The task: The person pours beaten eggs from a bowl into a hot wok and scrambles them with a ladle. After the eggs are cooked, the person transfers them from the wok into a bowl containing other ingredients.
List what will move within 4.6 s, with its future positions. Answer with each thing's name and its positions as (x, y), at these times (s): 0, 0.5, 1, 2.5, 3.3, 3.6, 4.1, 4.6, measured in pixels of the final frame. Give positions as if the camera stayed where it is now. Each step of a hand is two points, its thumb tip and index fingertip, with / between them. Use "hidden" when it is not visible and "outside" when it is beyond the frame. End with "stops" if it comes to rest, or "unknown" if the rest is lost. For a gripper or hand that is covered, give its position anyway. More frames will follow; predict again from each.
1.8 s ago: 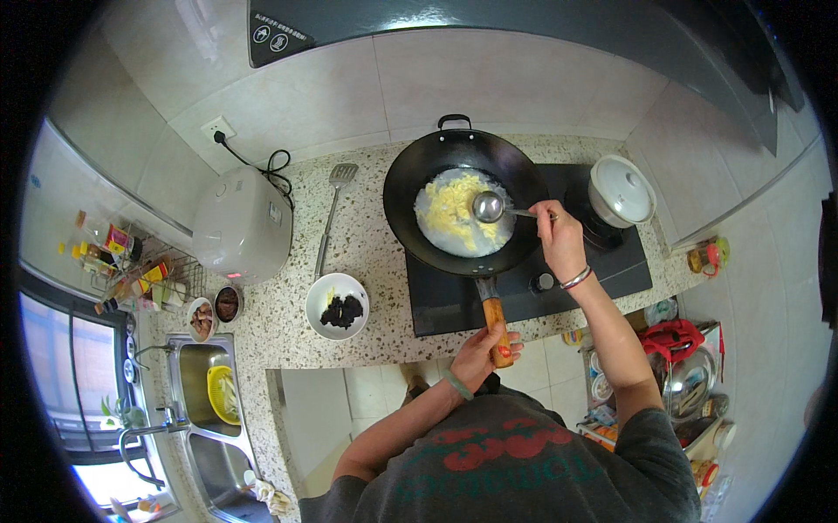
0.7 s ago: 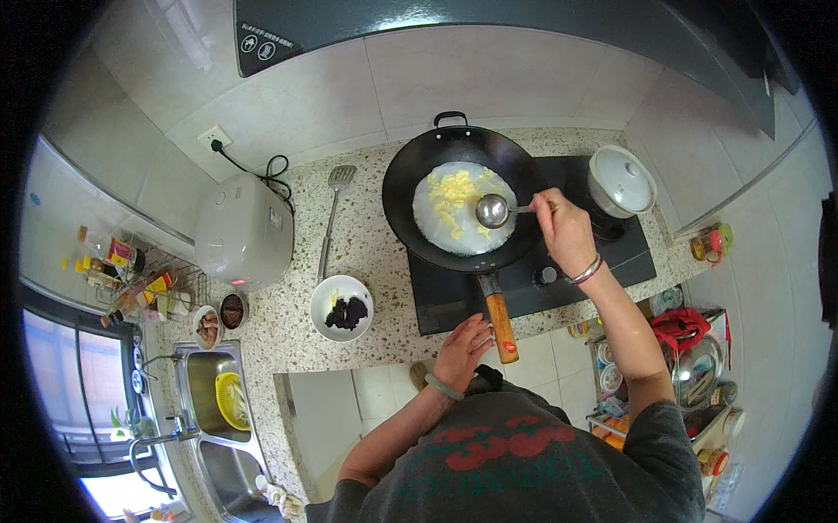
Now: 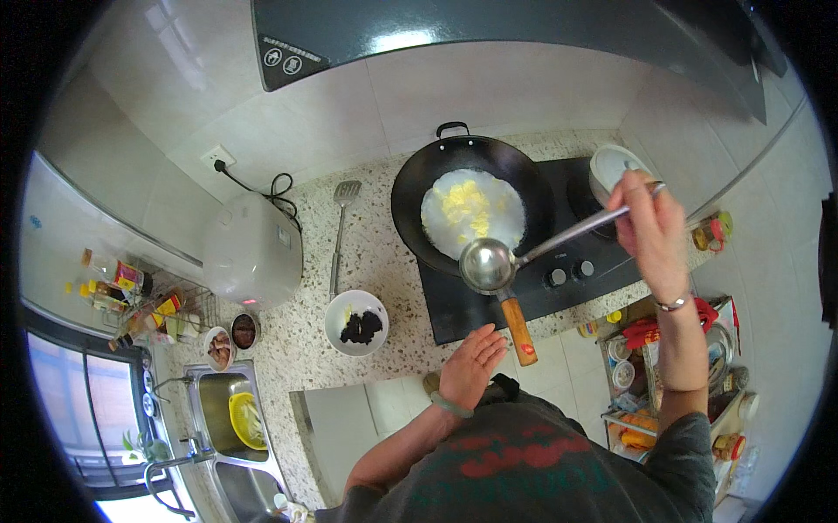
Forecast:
steel ladle: (537, 250) (577, 381) hidden (601, 498) (618, 501) (628, 493) (641, 486) (643, 292)
left hand: (471, 335)/(492, 330) (451, 337)/(501, 318) (448, 362)/(529, 343) (487, 410)/(573, 391) (496, 409)/(586, 391) (505, 401)/(577, 380) (524, 392)/(589, 375) (553, 348)/(593, 337)

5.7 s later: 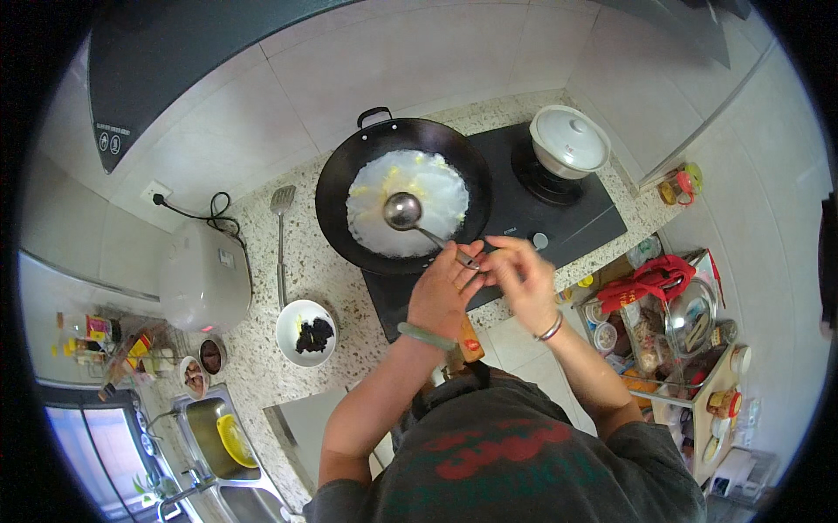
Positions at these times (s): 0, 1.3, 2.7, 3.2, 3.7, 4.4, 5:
steel ladle: (428, 235) (424, 241) (247, 339) (279, 342) (293, 328) (254, 338) (254, 338)
green-lidded seasoning container: (160, 362) (160, 362) (160, 362) (160, 362) (166, 360) (212, 404) (262, 375)
small seasoning spoon: hidden hidden hidden hidden hidden (195, 400) (259, 373)
left hand: (445, 251)/(465, 248) (439, 262)/(458, 267) (260, 369)/(285, 384) (163, 382)/(166, 379) (158, 363)/(170, 369) (221, 430)/(220, 427) (263, 405)/(263, 400)
right hand: (496, 259)/(493, 240) (502, 242)/(519, 250) (268, 351)/(271, 361) (285, 356)/(286, 365) (294, 352)/(314, 359) (201, 404)/(198, 392) (272, 381)/(273, 377)

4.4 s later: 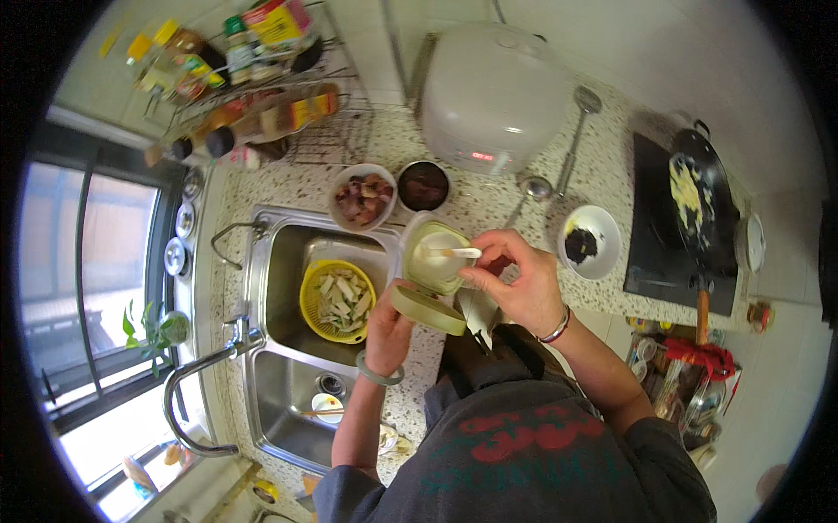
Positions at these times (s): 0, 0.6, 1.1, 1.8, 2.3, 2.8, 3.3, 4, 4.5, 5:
green-lidded seasoning container: (433, 261) (572, 268) (575, 267) (576, 272) (584, 264) (438, 236) (293, 159) (306, 130) (304, 138) (304, 138)
small seasoning spoon: (457, 252) (598, 271) (623, 266) (627, 252) (608, 269) hidden hidden hidden hidden hidden
pink and clear zip seasoning bag: (244, 157) (244, 157) (244, 157) (244, 157) (244, 157) (244, 157) (244, 157) (244, 157) (234, 149) (347, 222)
left hand: (418, 304)/(420, 299) (545, 302)/(545, 295) (554, 298)/(553, 299) (556, 303)/(554, 304) (562, 296)/(565, 292) (433, 263)/(441, 250) (277, 183)/(304, 180) (300, 147)/(308, 150) (231, 161)/(234, 166) (364, 248)/(356, 250)
right hand: (473, 265)/(482, 246) (611, 288)/(616, 286) (648, 281)/(644, 281) (650, 267)/(648, 267) (633, 280)/(632, 277) (482, 231)/(481, 196) (316, 153)/(326, 160) (321, 124)/(328, 134) (322, 171)/(325, 164) (386, 269)/(365, 210)

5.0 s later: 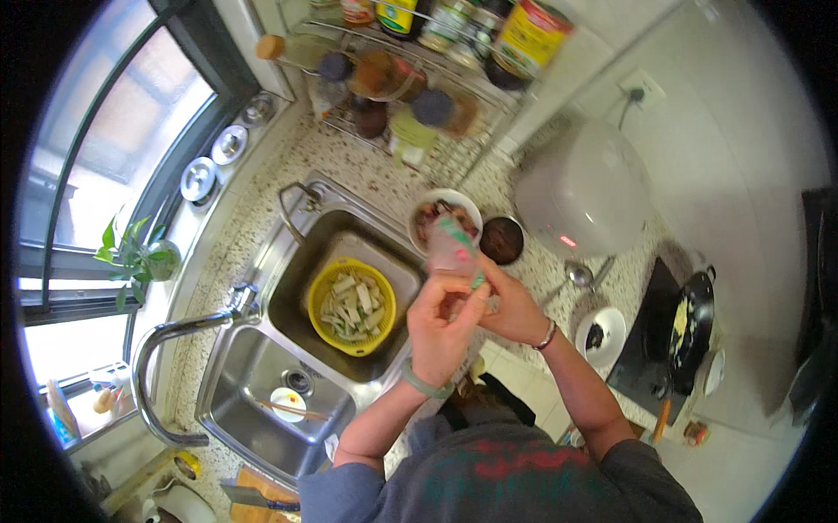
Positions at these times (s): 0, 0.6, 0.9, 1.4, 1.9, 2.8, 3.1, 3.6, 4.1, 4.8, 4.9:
pink and clear zip seasoning bag: (454, 252) (586, 372) (602, 384) (612, 395) (618, 394) (621, 390) (627, 385) (634, 376) (512, 296) (322, 99) (324, 97)
left hand: (484, 291)/(473, 289) (548, 288)/(592, 293) (585, 305)/(621, 312) unknown
right hand: (466, 310)/(468, 246) (599, 386)/(587, 375) (609, 399)/(602, 385) (616, 404)/(607, 394) (620, 405)/(609, 398) (621, 399)/(612, 392) (625, 396)/(608, 399) (628, 384)/(614, 380) (476, 315)/(495, 265) (338, 151)/(338, 114) (343, 148)/(342, 115)

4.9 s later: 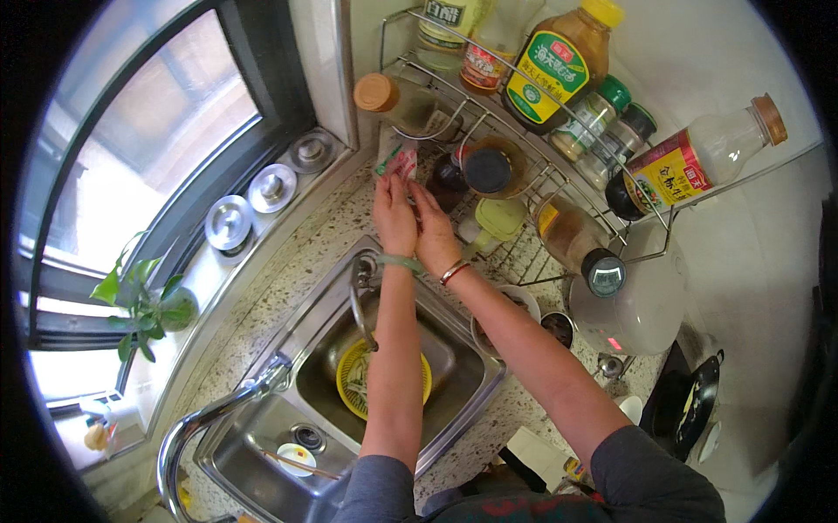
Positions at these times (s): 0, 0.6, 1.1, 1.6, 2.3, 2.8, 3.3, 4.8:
black wok with wooden handle: (698, 405) (698, 405) (698, 405) (698, 405) (698, 405) (690, 405) (688, 404) (609, 485)
steel ladle: (604, 371) (604, 371) (604, 371) (567, 360) (694, 440) (706, 447) (703, 441) (653, 446)
pink and clear zip seasoning bag: (397, 157) (405, 182) stops
left hand: (392, 176)/(397, 171) (380, 194)/(354, 180) (564, 402)/(564, 386) (541, 380)/(534, 370) (673, 465)/(667, 464) (663, 479)/(653, 481) (658, 477)/(651, 479) outside
right hand: (406, 219)/(410, 179) (458, 285)/(454, 264) (635, 423)/(630, 413) (615, 464)/(609, 459) (656, 483)/(666, 474) (694, 478)/(697, 466) (705, 473)/(702, 462) (665, 455)/(657, 449)

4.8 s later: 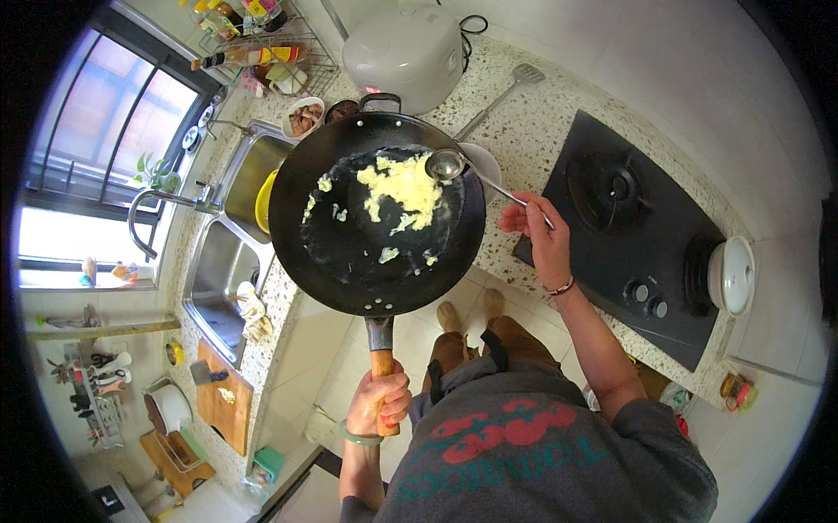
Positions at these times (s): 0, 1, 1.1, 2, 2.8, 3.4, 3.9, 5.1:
black wok with wooden handle: (377, 214) (379, 209) (380, 209) (379, 202) (369, 201) (366, 199) (362, 195) (345, 184)
steel ladle: (484, 180) (479, 185) (482, 185) (497, 184) (504, 176) (504, 179) (509, 177) (492, 184)
left hand: (402, 376)/(396, 376) (421, 365)/(417, 363) (421, 364)/(418, 361) (420, 360)/(417, 357) (411, 359)/(408, 357) (410, 356)/(407, 353) stops
right hand: (533, 203)/(514, 196) (505, 213)/(493, 206) (509, 215)/(498, 207) (522, 215)/(510, 207) (535, 211)/(522, 202) (531, 212)/(519, 202) (535, 211)/(524, 200) (514, 192)/(505, 191)

